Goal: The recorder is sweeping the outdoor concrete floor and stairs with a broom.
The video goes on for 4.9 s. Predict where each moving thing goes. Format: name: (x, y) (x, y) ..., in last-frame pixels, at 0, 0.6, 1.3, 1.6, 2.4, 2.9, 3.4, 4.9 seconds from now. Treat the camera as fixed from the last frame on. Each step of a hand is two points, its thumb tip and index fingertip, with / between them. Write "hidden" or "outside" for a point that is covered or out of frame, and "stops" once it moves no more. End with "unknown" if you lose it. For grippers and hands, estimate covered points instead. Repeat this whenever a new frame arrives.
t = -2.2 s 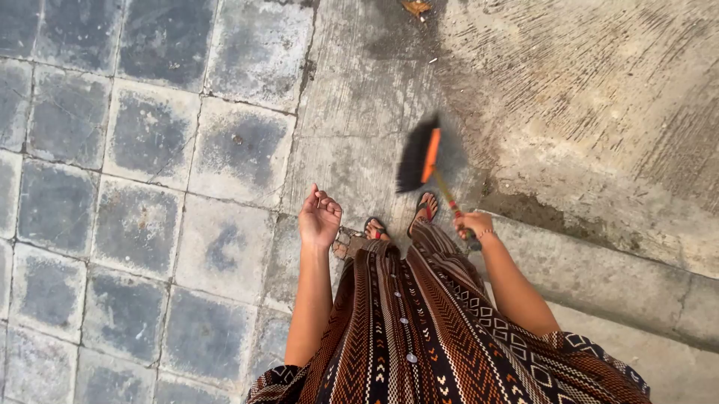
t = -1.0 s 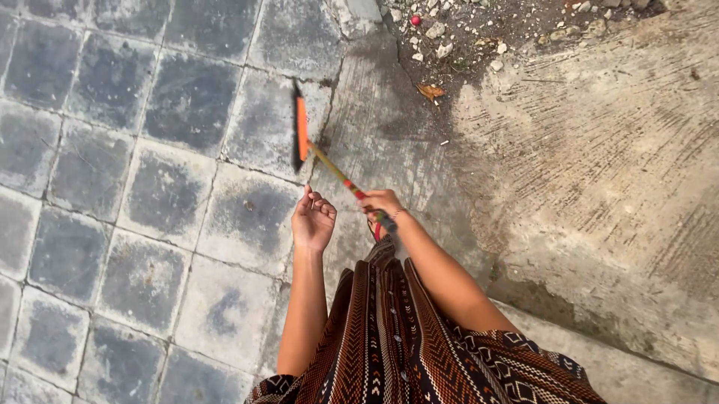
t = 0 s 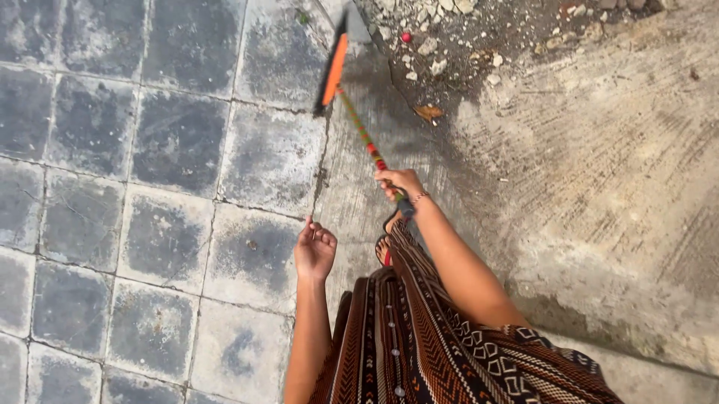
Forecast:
broom with orange head and black bristles: (351, 110) (399, 111) (449, 123) (498, 112) (518, 132) (495, 180) (582, 193) (566, 265)
orange-brown dry leaf: (428, 112) (428, 112) (488, 90) (547, 68) (541, 90) stops
left hand: (306, 223)/(308, 217) (318, 154)/(320, 149) (353, 117)/(356, 112) (373, 107)/(376, 104) (389, 96)/(393, 93) (429, 91)/(434, 87) (470, 93)/(474, 91) (606, 85)/(610, 87)
right hand: (375, 174)/(378, 179) (392, 149)/(394, 154) (454, 161)/(457, 166) (477, 179)/(477, 182) (495, 188)/(498, 191) (521, 241)/(517, 240) (521, 253)/(529, 253) (523, 228)/(517, 236)

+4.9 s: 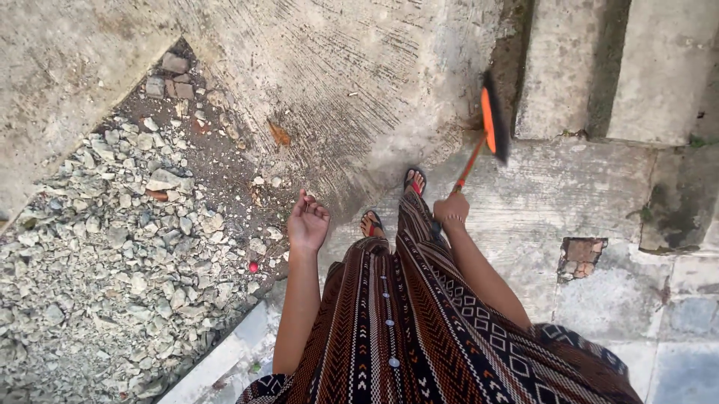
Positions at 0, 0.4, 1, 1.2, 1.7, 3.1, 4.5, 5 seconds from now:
broom with orange head and black bristles: (476, 153) (438, 102) (483, 106) (490, 70) (486, 103) outside outside outside
left hand: (300, 196)/(301, 190) (330, 159)/(333, 154) (365, 114)/(370, 105) (370, 106)/(374, 99) (379, 97)/(381, 89) outside outside outside
right hand: (442, 202)/(450, 202) (459, 168)/(458, 163) (478, 144)/(480, 150) (506, 141)/(503, 141) (478, 139)/(481, 144) (508, 28)/(515, 35) (497, 15)/(505, 13) (478, 19)/(477, 26)

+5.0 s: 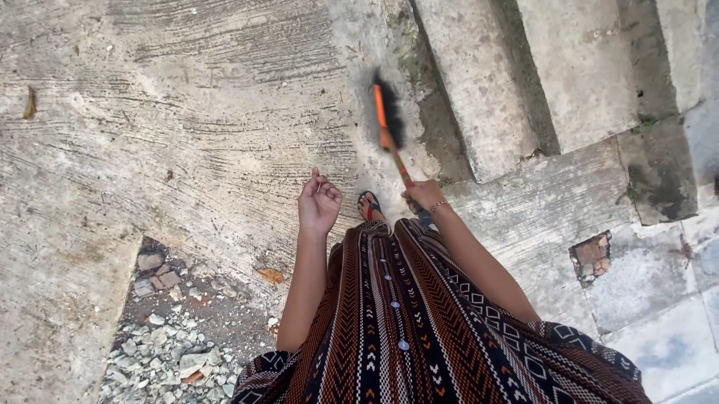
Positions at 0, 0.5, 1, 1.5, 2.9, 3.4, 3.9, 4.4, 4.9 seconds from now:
broom with orange head and black bristles: (394, 155) (437, 150) (317, 149) (389, 72) (336, 219) (252, 150) (317, 311) (260, 287) (265, 322)
orange-brown dry leaf: (270, 274) (270, 274) (270, 274) (270, 274) (270, 274) (270, 274) (270, 274) (213, 323) (200, 216)
left hand: (313, 176)/(316, 169) (303, 183)/(304, 175) (285, 188)/(286, 181) (253, 203)/(252, 195) unknown
right hand: (405, 196)/(406, 194) (447, 221)/(449, 214) (360, 192)/(361, 185) (396, 131)/(397, 134) (357, 156)/(359, 154) (305, 126)/(306, 124) (337, 239)/(328, 247) (281, 253)/(282, 251) (300, 255)/(293, 257)

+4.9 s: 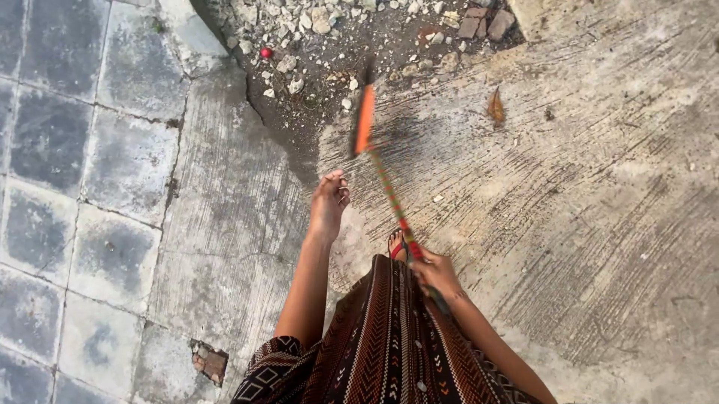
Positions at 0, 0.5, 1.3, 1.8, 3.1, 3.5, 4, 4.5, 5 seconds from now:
broom with orange head and black bristles: (381, 174) (416, 156) (358, 240) (477, 227) (447, 297) (482, 337) (560, 310) (574, 350) (556, 274)
left hand: (336, 178)/(342, 175) (337, 175)/(344, 168) (340, 190)/(346, 185) (357, 230)/(362, 223) (396, 331)/(399, 322) (402, 336)/(405, 326) (436, 331)/(439, 320) (479, 328)/(480, 314) (477, 287)/(479, 277)
right hand: (411, 264)/(413, 246) (421, 209)/(421, 207) (385, 278)/(383, 269) (461, 301)/(467, 291) (491, 387)/(489, 356) (520, 392)/(515, 375) (552, 397)/(557, 374) outside/(582, 395) (546, 364)/(551, 339)

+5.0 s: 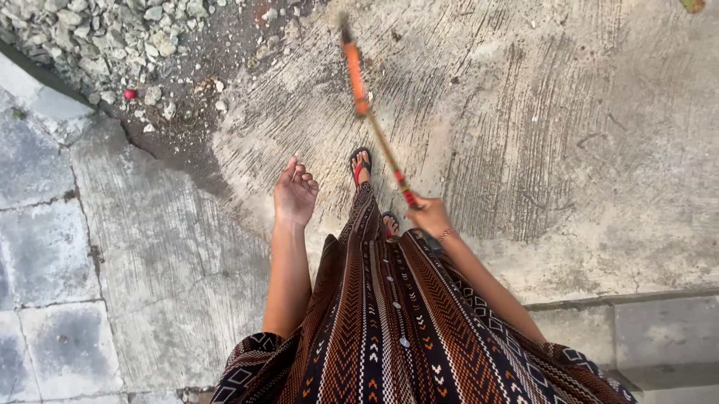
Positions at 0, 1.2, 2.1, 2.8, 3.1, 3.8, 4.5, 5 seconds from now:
broom with orange head and black bristles: (379, 132) (292, 34) outside (418, 7) outside (291, 78) (287, 78) outside
left hand: (291, 164)/(294, 157) (249, 26)/(254, 21) (245, 11)/(249, 10) (241, 28)/(243, 26) (248, 25)/(248, 21) (216, 123)/(215, 119) (243, 137)/(240, 133) (257, 167)/(254, 163)
right hand: (408, 214)/(409, 193) (342, 97)/(344, 92) (393, 50)/(396, 47) (416, 68)/(420, 72) (397, 83)/(402, 68) (334, 82)/(336, 83) (354, 49)/(347, 52) (344, 27)/(348, 26)

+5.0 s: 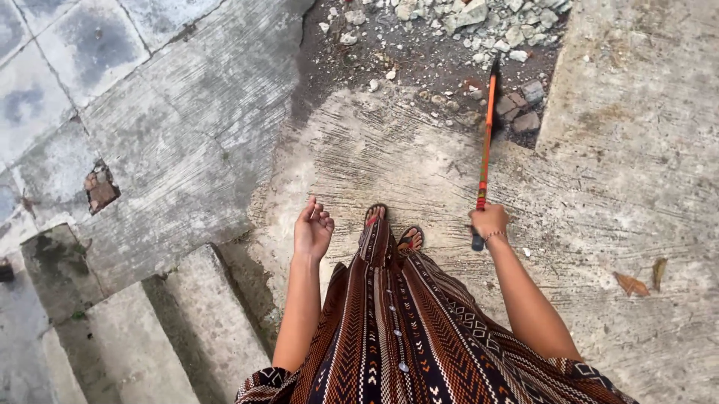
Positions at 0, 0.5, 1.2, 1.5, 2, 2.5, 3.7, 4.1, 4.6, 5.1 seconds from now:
broom with orange head and black bristles: (486, 146) (314, 141) (398, 67) (353, 91) (432, 110) (420, 107) (503, 230) (586, 248) (508, 347) (414, 285)
left hand: (311, 202)/(313, 195) (291, 160)/(293, 155) (269, 107)/(273, 103) (292, 91)/(297, 89) (299, 106)/(303, 101) (339, 103)/(343, 99) (507, 113)/(511, 113) (585, 134)/(589, 137) (661, 200)/(656, 202) (649, 213)/(644, 215)
right hand: (471, 213)/(473, 215) (366, 208)/(366, 189) (395, 141)/(400, 141) (386, 163)/(391, 148) (431, 147)/(433, 148) (452, 180)/(452, 171) (499, 269)/(498, 267) (508, 271)/(522, 279) (448, 279)/(444, 291) (423, 258)/(413, 258)

